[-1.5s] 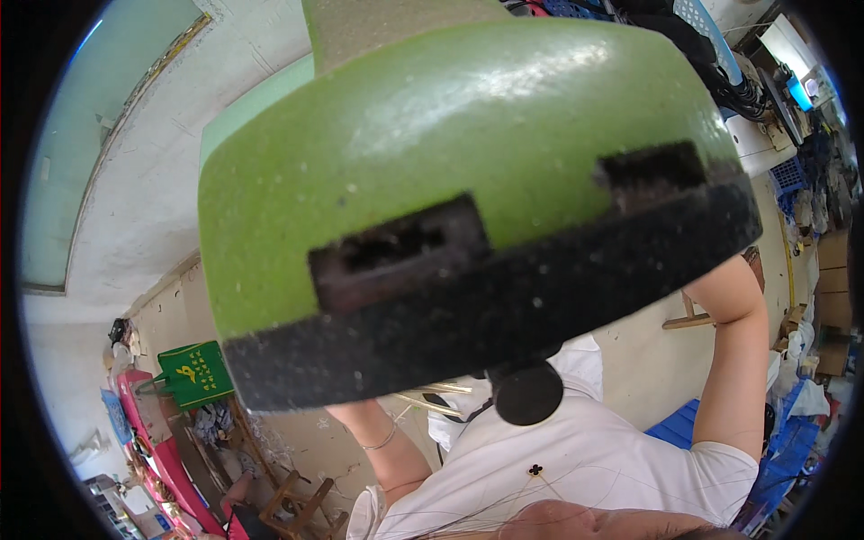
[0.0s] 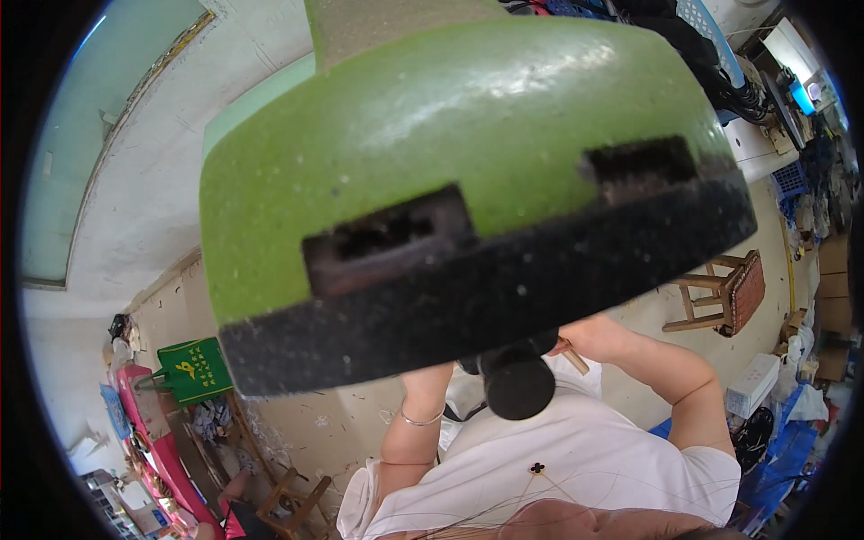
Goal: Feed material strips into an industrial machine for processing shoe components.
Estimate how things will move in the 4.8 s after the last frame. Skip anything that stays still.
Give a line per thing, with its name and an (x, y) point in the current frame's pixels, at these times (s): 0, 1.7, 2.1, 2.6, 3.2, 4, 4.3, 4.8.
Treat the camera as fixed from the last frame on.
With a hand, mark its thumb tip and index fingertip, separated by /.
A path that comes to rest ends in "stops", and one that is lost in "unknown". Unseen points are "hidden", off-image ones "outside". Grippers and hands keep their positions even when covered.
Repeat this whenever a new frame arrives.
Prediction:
bundle of thin gold strips: hidden (356, 375) (458, 369) hidden hidden hidden (403, 378) (342, 366)
left hand: (449, 297)/(436, 293) (273, 358)/(282, 358) (445, 306)/(436, 296) (455, 293)/(456, 292) (441, 298)/(436, 294) (411, 298)/(398, 284) (335, 331)/(329, 328) (263, 361)/(274, 359)
right hand: (527, 315)/(502, 323) (487, 260)/(506, 234) (539, 258)/(531, 296) (525, 316)/(501, 330) (534, 296)/(527, 285) (499, 279)/(520, 249) (485, 287)/(511, 237) (509, 258)/(521, 255)

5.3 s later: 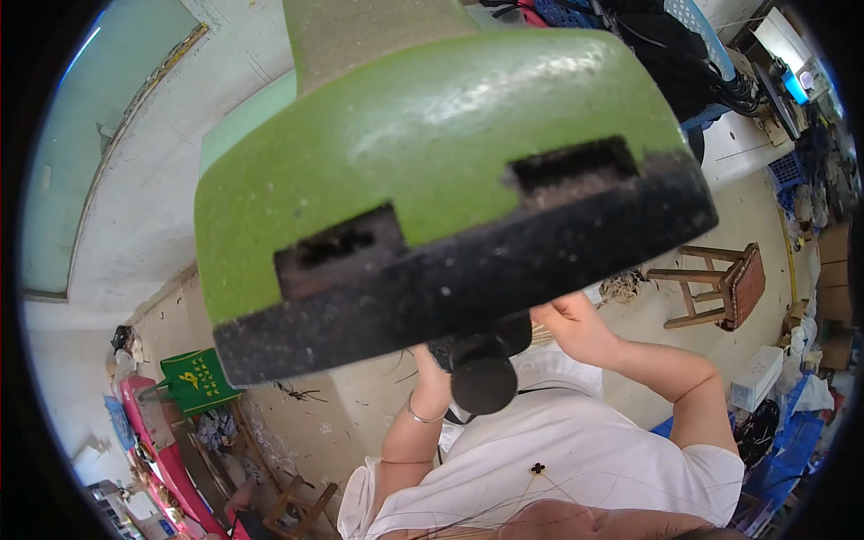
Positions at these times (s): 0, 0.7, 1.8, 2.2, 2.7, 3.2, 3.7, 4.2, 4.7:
bundle of thin gold strips: hidden hidden hidden hidden hidden hidden (450, 368) (418, 367) (442, 361)
left hand: (481, 301)/(474, 290) (461, 302)/(452, 297) (458, 297)/(446, 290) (447, 301)/(439, 296) (455, 291)/(440, 275) (448, 295)/(439, 283) (411, 317)/(402, 307) (390, 321)/(395, 330) (432, 306)/(430, 299)
right hand: (531, 300)/(515, 310) (514, 326)/(504, 330) (514, 330)/(507, 330) (525, 292)/(520, 284) (542, 266)/(538, 256) (545, 272)/(534, 261) (493, 278)/(514, 250) (498, 285)/(538, 248) (529, 262)/(534, 250)

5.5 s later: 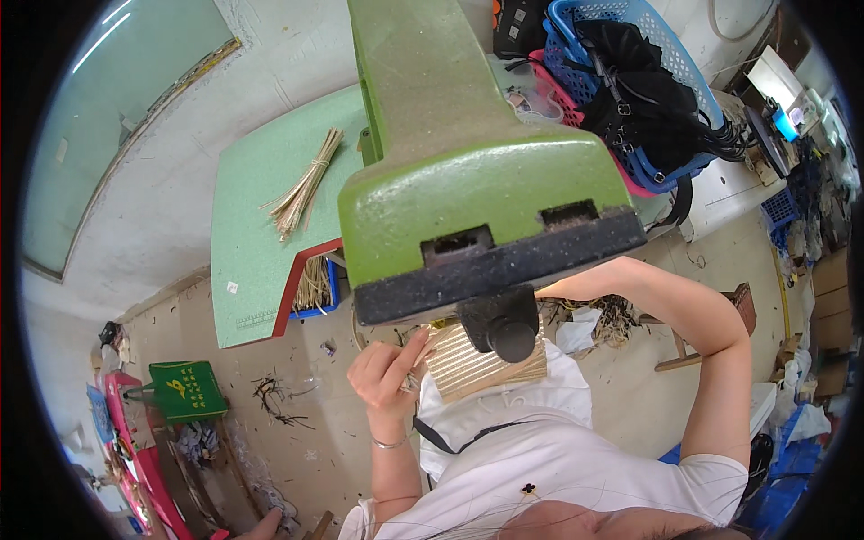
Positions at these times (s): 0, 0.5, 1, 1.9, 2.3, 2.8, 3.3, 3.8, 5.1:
bundle of thin gold strips: (409, 383) (408, 382) (395, 381) (410, 374) (395, 384) (352, 405) (374, 408) (463, 418) (444, 425)
single gold strip: hidden hidden hidden hidden (403, 335) (361, 327) (431, 369) (430, 368) (413, 383)
left hand: (422, 353)/(420, 330) (417, 351)/(418, 330) (399, 355)/(396, 350) (398, 346)/(392, 354) (370, 353)/(371, 349) (307, 375)/(316, 371) (395, 382)/(393, 370) (473, 376)/(463, 371) (427, 388)/(435, 385)
right hand: (518, 291)/(530, 292) (516, 289)/(528, 286) (510, 291)/(529, 279) (508, 290)/(536, 279) (509, 292)/(531, 282) (499, 303)/(497, 275) (481, 374)/(463, 363) (483, 376)/(465, 355) (472, 390)/(446, 376)

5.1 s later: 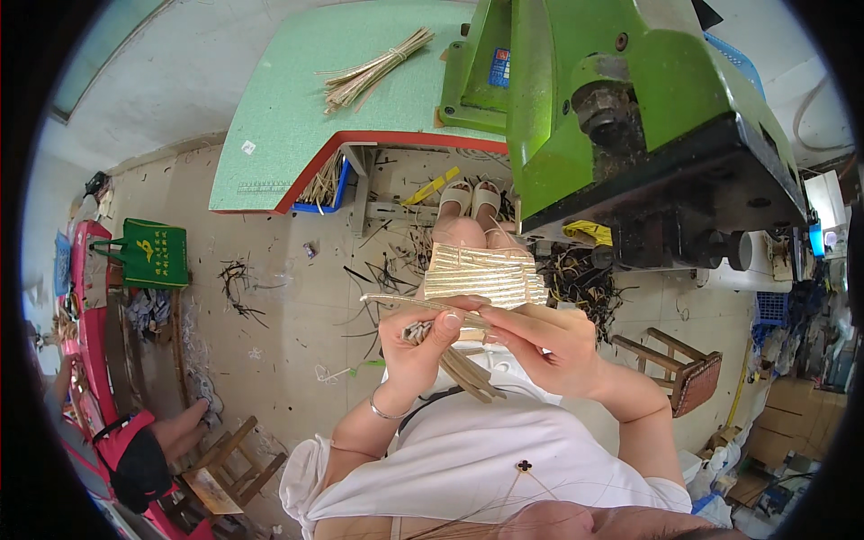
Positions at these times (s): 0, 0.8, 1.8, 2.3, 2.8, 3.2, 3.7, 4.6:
bundle of thin gold strips: (455, 363) (460, 360) (461, 357) (458, 364) (454, 364) (457, 361) (461, 360) (429, 357)
single gold strip: (439, 305) (433, 336) (441, 320) (448, 309) (461, 302) (454, 303) (453, 309) (454, 318)
left hand: (454, 315)/(458, 316) (455, 340)/(466, 328) (452, 329)/(460, 316) (451, 318)/(458, 331) (464, 313)/(484, 324) (459, 305)/(469, 330) (458, 316)/(466, 327) (373, 342)/(406, 321)
right hand: (500, 334)/(487, 308) (498, 343)/(494, 318) (507, 348)/(488, 326) (505, 346)/(504, 329) (509, 349)/(504, 336) (507, 346)/(503, 322) (512, 341)/(503, 315) (510, 348)/(514, 329)

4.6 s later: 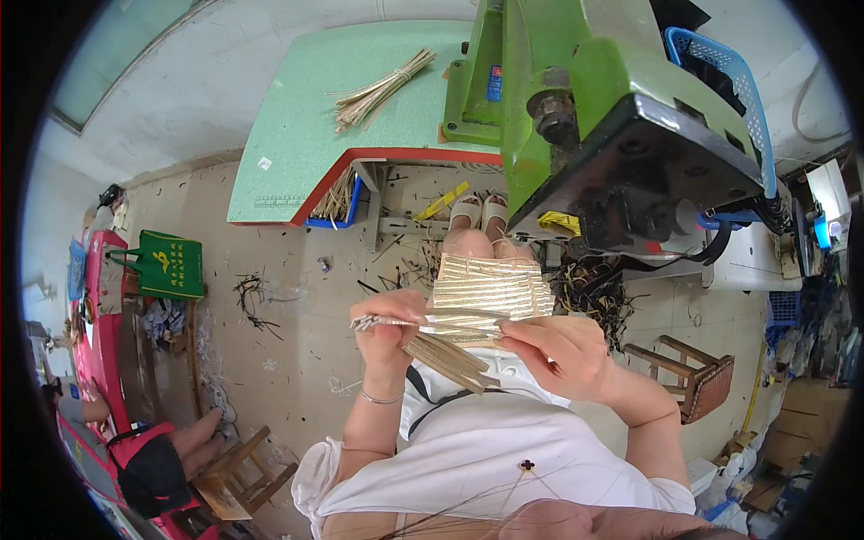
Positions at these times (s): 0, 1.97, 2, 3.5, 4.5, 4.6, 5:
bundle of thin gold strips: (432, 352) (323, 129) (338, 126) (362, 85) stops
single gold strip: (456, 317) (424, 79) stops
ribbed gold sheet: (490, 294) (490, 294) (490, 294) (516, 303) (668, 269) (666, 266) (660, 259)
left hand: (379, 335)/(410, 318) (340, 72)/(328, 73) (355, 68)/(342, 70) (453, 283)/(440, 277) (514, 267)/(521, 267) (509, 265)/(516, 265) (507, 261)/(511, 261)
right hand: (508, 344)/(510, 324) (420, 172)/(434, 132) (428, 192)/(437, 155) (529, 249)/(530, 243) (666, 278)/(657, 273) stops

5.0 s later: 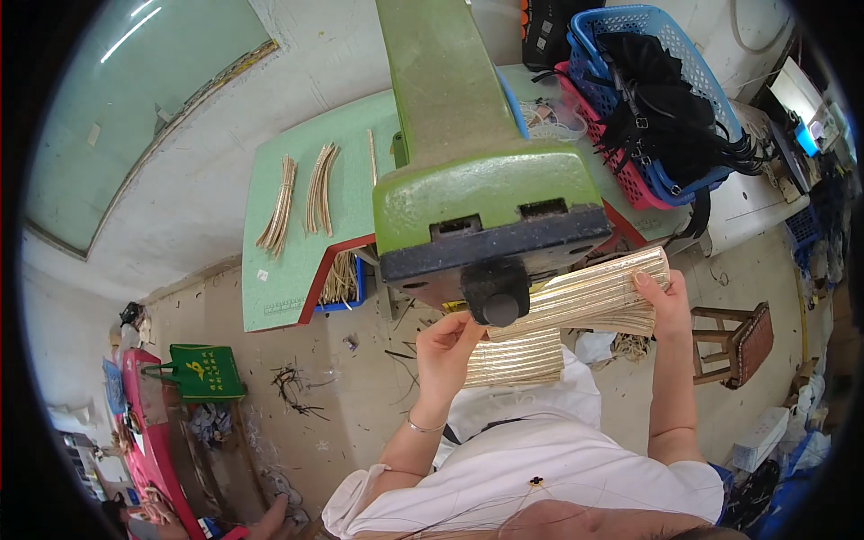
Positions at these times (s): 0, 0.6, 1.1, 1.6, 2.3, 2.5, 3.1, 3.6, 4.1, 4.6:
ribbed gold sheet: (578, 298) (502, 337) (446, 352) (481, 353) (576, 304) (573, 305) (536, 317) (430, 340) (462, 354) (583, 301)
left hand: (478, 317)/(485, 314) (399, 338)/(409, 337) (333, 374)/(342, 369) (390, 375)/(392, 366) (473, 322)/(477, 315) (470, 325)/(474, 312) (427, 307)/(434, 312) (335, 321)/(347, 335) (376, 351)/(376, 342) (487, 323)/(491, 327)
right hand: (638, 276)/(629, 273) (558, 295)/(548, 292) (469, 322)/(463, 322) (545, 316)/(535, 320) (644, 275)/(629, 278) (642, 276)/(627, 280) (595, 291)/(582, 290) (480, 332)/(472, 330) (525, 329)/(516, 328) (650, 282)/(637, 282)

